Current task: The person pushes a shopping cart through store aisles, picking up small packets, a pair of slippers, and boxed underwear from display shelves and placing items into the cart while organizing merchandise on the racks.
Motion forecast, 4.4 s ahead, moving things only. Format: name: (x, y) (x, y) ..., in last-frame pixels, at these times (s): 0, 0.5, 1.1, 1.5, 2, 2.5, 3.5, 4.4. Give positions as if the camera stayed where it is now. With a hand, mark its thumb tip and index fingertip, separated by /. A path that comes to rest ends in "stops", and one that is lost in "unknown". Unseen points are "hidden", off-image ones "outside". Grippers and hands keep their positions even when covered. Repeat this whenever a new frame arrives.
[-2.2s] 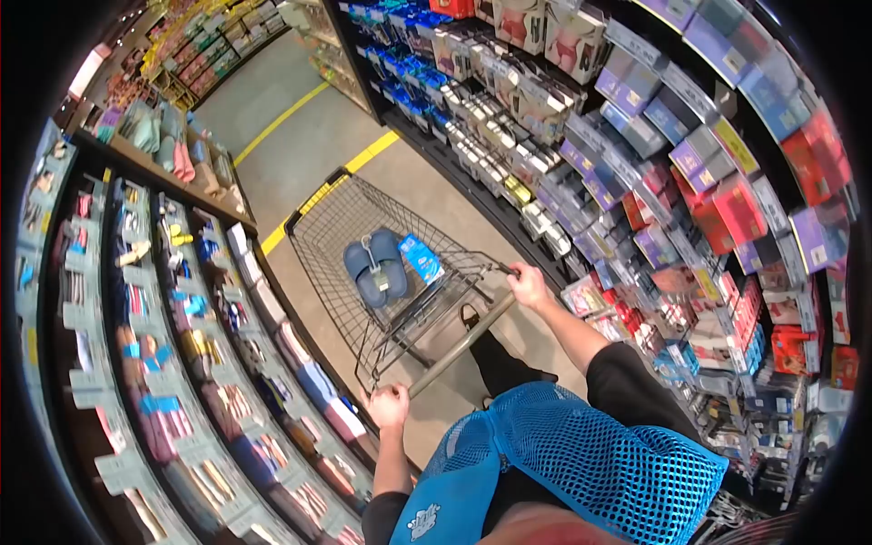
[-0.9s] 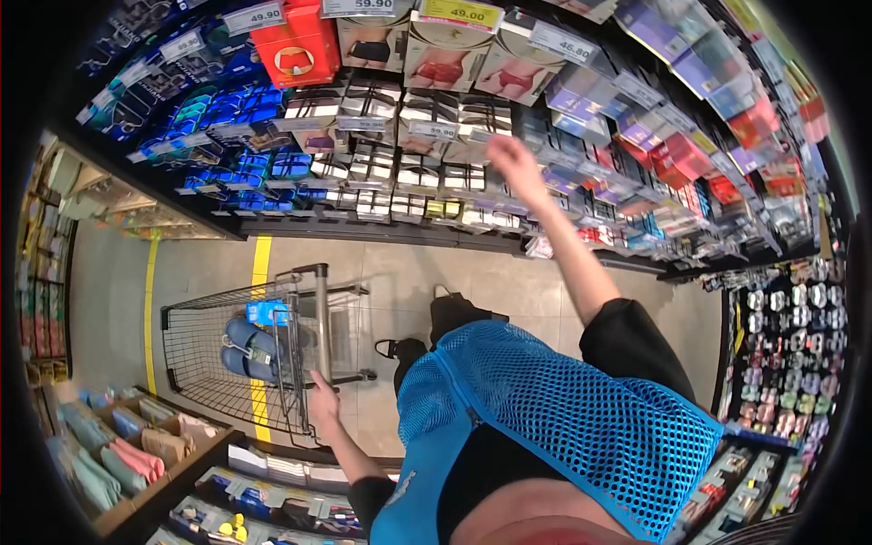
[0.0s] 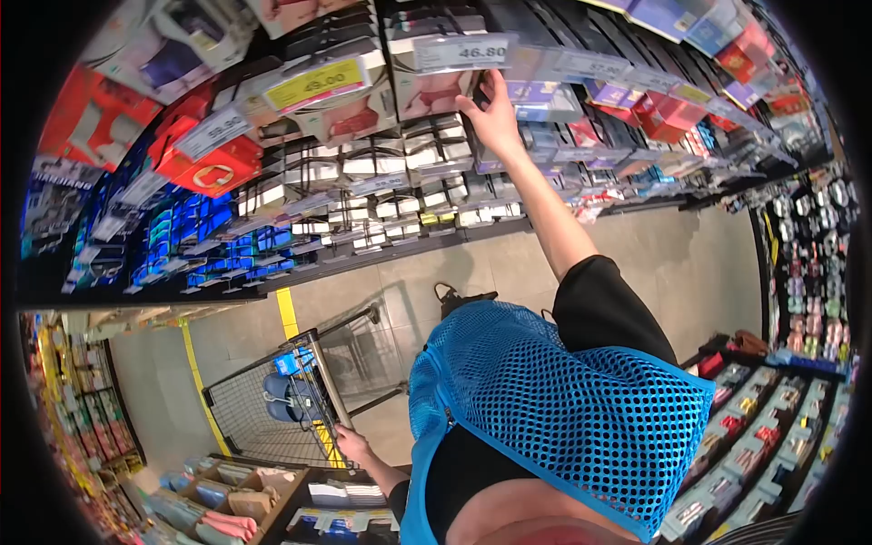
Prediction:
wire shopping cart: (279, 402) (282, 398) (279, 394) (279, 391) (283, 388) (288, 378) (295, 404) (339, 401)
left hand: (335, 424)/(344, 430) (341, 420)/(356, 428) (338, 414)/(356, 423) (339, 418)/(353, 424) (338, 418)/(354, 425) (340, 416)/(355, 422) (333, 401)/(349, 407) (395, 421)/(407, 427)
right hand: (460, 98)/(488, 70) (523, 81)/(553, 74) (539, 73)/(539, 69) (541, 74)/(531, 72) (543, 78)/(535, 82) (551, 77)/(545, 73) (578, 325)/(584, 320) (644, 155)/(631, 140)

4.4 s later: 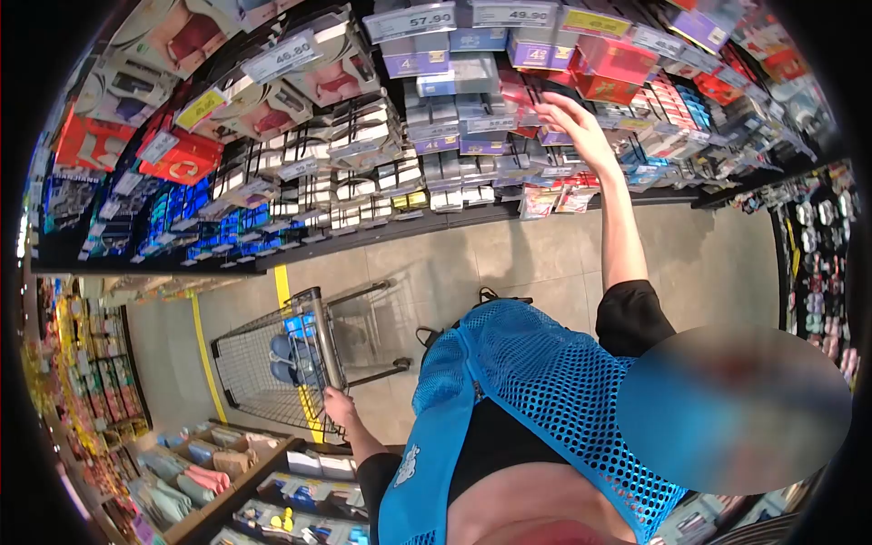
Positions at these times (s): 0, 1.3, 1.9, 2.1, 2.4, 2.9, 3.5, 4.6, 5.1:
wire shopping cart: (279, 361) (294, 375) (279, 364) (278, 354) (279, 345) (280, 343) (278, 348) (252, 368) (207, 352)
left hand: (326, 387)/(341, 396) (350, 393)/(360, 397) (332, 396)/(339, 401) (329, 398)/(336, 406) (330, 398)/(340, 408) (333, 398)/(342, 406) (332, 398)/(338, 405) (313, 422)/(315, 423) (266, 408)/(271, 408)
right hand: (553, 110)/(544, 97) (347, 296)/(363, 283) (369, 232)/(368, 220) (473, 106)/(476, 93) (477, 90)/(470, 65) (481, 83)/(482, 58) (466, 83)/(468, 57) (307, 311)/(300, 296) (243, 303)/(235, 291)

